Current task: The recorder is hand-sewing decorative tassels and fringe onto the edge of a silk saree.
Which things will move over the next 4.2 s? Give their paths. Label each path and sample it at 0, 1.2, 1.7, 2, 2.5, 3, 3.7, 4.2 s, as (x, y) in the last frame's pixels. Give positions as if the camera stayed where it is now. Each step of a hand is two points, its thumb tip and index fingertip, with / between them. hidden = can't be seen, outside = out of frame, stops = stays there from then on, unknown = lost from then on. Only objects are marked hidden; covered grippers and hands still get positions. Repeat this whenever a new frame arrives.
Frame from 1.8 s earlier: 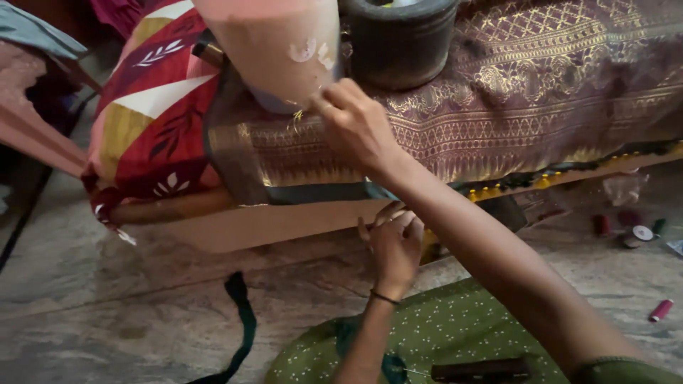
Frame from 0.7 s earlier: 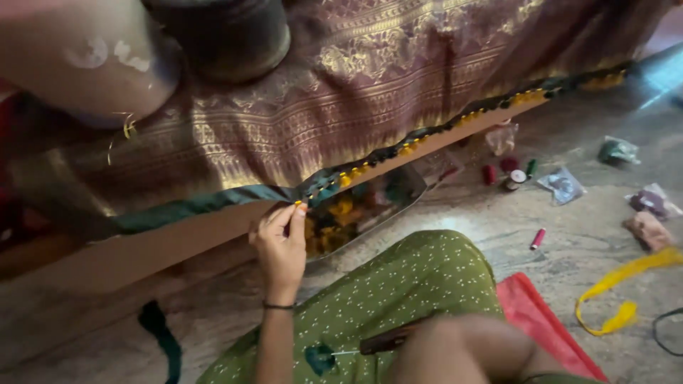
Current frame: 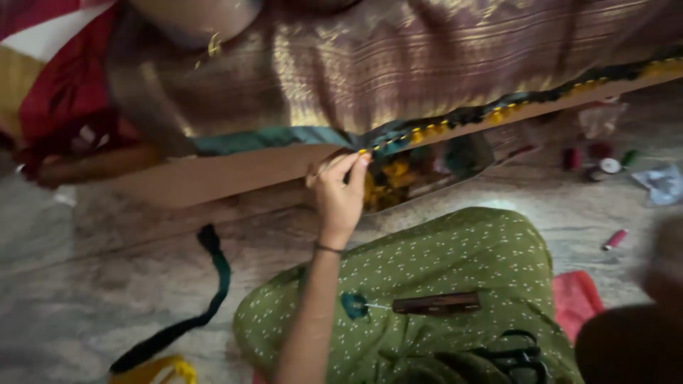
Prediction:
yellow silk thread bundle with needle: hidden hidden hidden hidden (375, 191) (371, 190) (358, 192) (364, 195)
mauve and gold silk saree with tassels: (395, 64) (380, 76) (381, 77) (380, 76) (397, 74) (401, 71) (395, 70) (388, 75)
left hand: (367, 157)/(365, 156) (358, 160)/(357, 159) (361, 161)/(361, 159) (362, 159)/(361, 156) (370, 161)/(371, 158) (371, 166)/(378, 166) (363, 167)/(362, 164) (359, 168)/(365, 166)

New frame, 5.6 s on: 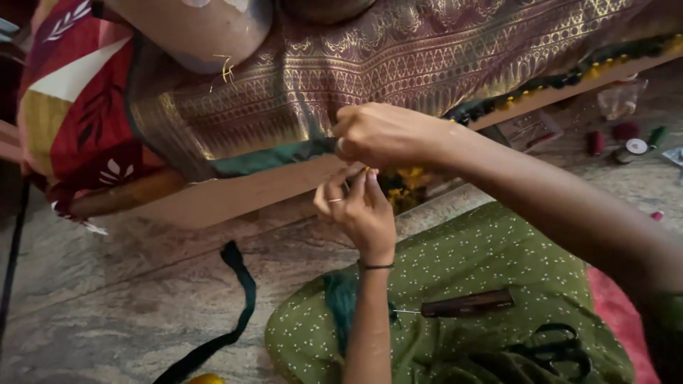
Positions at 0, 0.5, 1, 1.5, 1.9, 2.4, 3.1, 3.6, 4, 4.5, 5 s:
yellow silk thread bundle with needle: (382, 192) (385, 191) (389, 193) (392, 196) (394, 196) stops
thin gold thread: hidden hidden hidden (395, 205) (398, 200) (387, 179) (370, 146) (381, 147) (377, 142) (363, 153) (357, 148)
mauve and gold silk saree with tassels: (400, 75) (397, 74) (407, 65) (412, 70) (413, 67) (414, 68) (409, 71) stops
left hand: (373, 172)/(369, 168) (376, 173)/(383, 171) (389, 169)/(379, 163) (387, 170)/(386, 180) (391, 171)/(386, 176) (394, 179)/(385, 174) (387, 168)/(387, 162) (394, 166)/(388, 163) (389, 168)/(384, 166) (381, 164)/(384, 164) (389, 163)/(392, 162)
right hand: (349, 155)/(352, 150) (383, 171)/(382, 161) (399, 175)/(387, 160) (406, 152)/(406, 149) (396, 156)/(395, 159) (392, 155)/(391, 158) (404, 170)/(404, 170) (401, 168)/(400, 157) (398, 173)/(395, 156) (405, 167)/(407, 166) (406, 169)/(406, 167)

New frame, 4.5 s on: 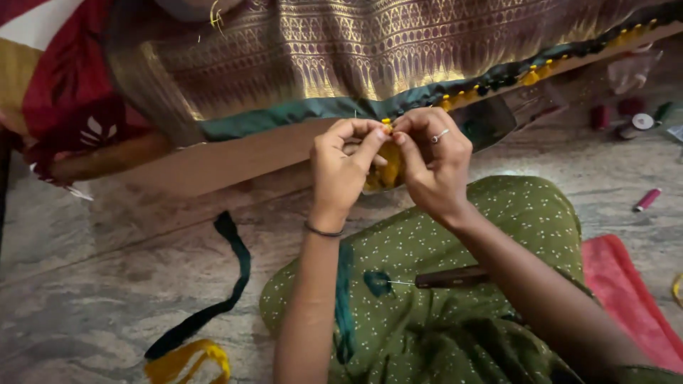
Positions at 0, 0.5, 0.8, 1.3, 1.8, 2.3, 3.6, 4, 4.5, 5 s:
black-handled scissors: hidden hidden hidden hidden hidden hidden (535, 304) (487, 213) (475, 201) (487, 206)
yellow silk thread bundle with needle: (390, 160) (393, 159) (399, 168) (396, 158) (397, 153) (412, 169) (397, 160) (387, 156) (389, 163) (383, 148)
thin gold thread: (357, 115) (352, 108) (366, 111) (374, 118) (382, 125) (397, 154) (381, 134) (377, 137) (377, 137) hidden
left hand: (377, 128)/(380, 128) (384, 126)/(387, 125) (389, 131)/(387, 125) (377, 127)/(372, 124) (368, 121)/(364, 126) (403, 114)/(408, 128) (374, 143)/(375, 142) (367, 146)/(372, 145) (372, 147)/(373, 148) (369, 131)/(362, 126)
right hand: (402, 131)/(404, 130) (402, 133)/(403, 131) (405, 126)/(403, 112) (399, 126)/(400, 117) (412, 121)/(415, 118) (417, 108)/(415, 110) (556, 324)/(561, 309) (518, 251)/(528, 252) (501, 235)/(517, 242) (523, 240)/(538, 248)

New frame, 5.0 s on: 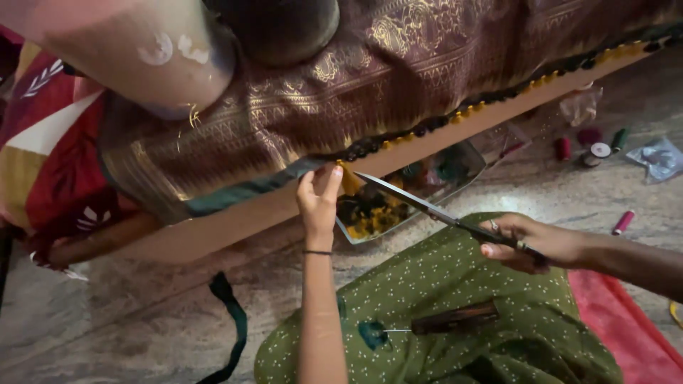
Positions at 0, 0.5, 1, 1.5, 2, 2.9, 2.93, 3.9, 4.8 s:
black-handled scissors: (454, 222) (466, 167) (448, 163) (441, 163) (438, 164) (454, 294) stops
yellow silk thread bundle with needle: (350, 181) (354, 201) (352, 202) (353, 204) (354, 211) (349, 212) (351, 211) (401, 202) hidden
mauve and gold silk saree with tassels: (363, 85) (358, 73) (355, 78) (356, 77) (355, 80) (327, 85) (327, 85) (327, 85) (342, 89)
left hand: (334, 168)/(329, 164) (346, 175)/(356, 173) (345, 182)/(360, 181) (343, 182)/(357, 180) (343, 182)/(357, 182) (333, 193)/(347, 190) (334, 193)/(348, 190) (362, 174)/(368, 172) (317, 159)/(331, 158)
right hand: (484, 249)/(501, 255) (497, 204)/(496, 183) (479, 199)/(496, 178) (466, 199)/(492, 173) (471, 203)/(493, 175) (447, 290)/(442, 258) (430, 277)/(424, 243) (434, 220)/(423, 216) (442, 204)/(436, 182)

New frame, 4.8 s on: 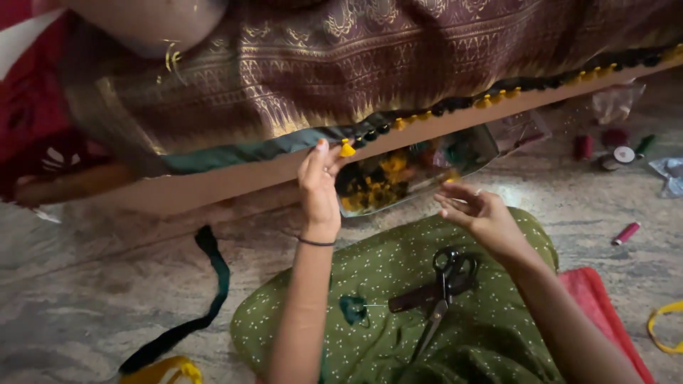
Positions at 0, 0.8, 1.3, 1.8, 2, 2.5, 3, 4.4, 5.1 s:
black-handled scissors: (444, 299) (444, 299) (444, 299) (444, 299) (444, 299) (441, 304) (447, 301) hidden (518, 359)
yellow silk thread bundle with needle: hidden hidden (555, 219) (566, 258) stops
mauve and gold silk saree with tassels: (357, 73) (374, 66) (368, 65) (378, 61) (381, 62) (380, 64) (376, 60) (369, 64) (371, 80)
left hand: (321, 146)/(336, 146) (345, 163)/(345, 158) (356, 154)/(361, 142) (361, 153)/(362, 149) (362, 154)/(363, 152) (359, 153)/(359, 151) (377, 151)/(377, 145) (367, 154)/(369, 153) (368, 152)/(373, 150)
right hand: (446, 211)/(443, 186) (378, 172)/(374, 163) (522, 264)/(516, 261) (466, 265)/(453, 260) (457, 282)/(455, 280) (458, 279)/(435, 249) (468, 298)/(469, 292) (405, 146)/(395, 143) (385, 173)/(395, 171)

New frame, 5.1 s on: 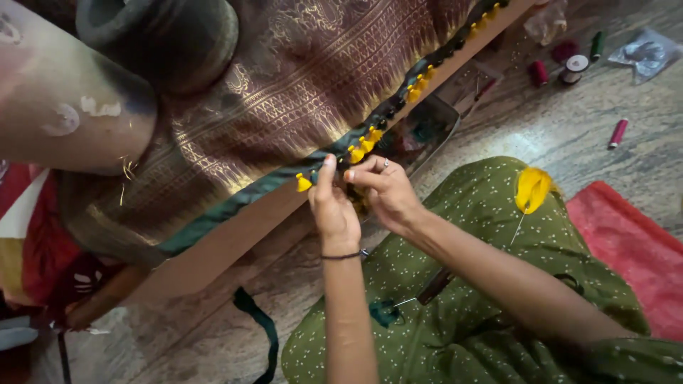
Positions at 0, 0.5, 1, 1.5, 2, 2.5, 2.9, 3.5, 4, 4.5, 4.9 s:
black-handled scissors: (555, 293) (555, 293) (555, 293) (555, 293) (555, 293) (518, 306) (553, 276) (451, 149) (448, 141) (441, 135) (437, 138)
mauve and gold silk saree with tassels: (309, 96) (334, 75) (328, 69) (322, 66) (316, 70) (304, 90) (301, 96) (307, 95) (307, 92) stops
left hand: (327, 162)/(332, 158) (346, 162)/(349, 162) (325, 163)/(332, 141) (318, 170)/(343, 150) (289, 183)/(317, 148) (291, 164)/(299, 159) (319, 160)/(317, 158) (327, 170)/(323, 160) (322, 172)/(328, 168) stops
right hand: (351, 174)/(359, 170) (485, 59)/(476, 56) outside outside outside (565, 318)/(556, 306) (591, 294)/(577, 272) (499, 168)/(490, 140) (505, 154)/(486, 110) (502, 133)/(464, 109) (503, 133)/(477, 105)

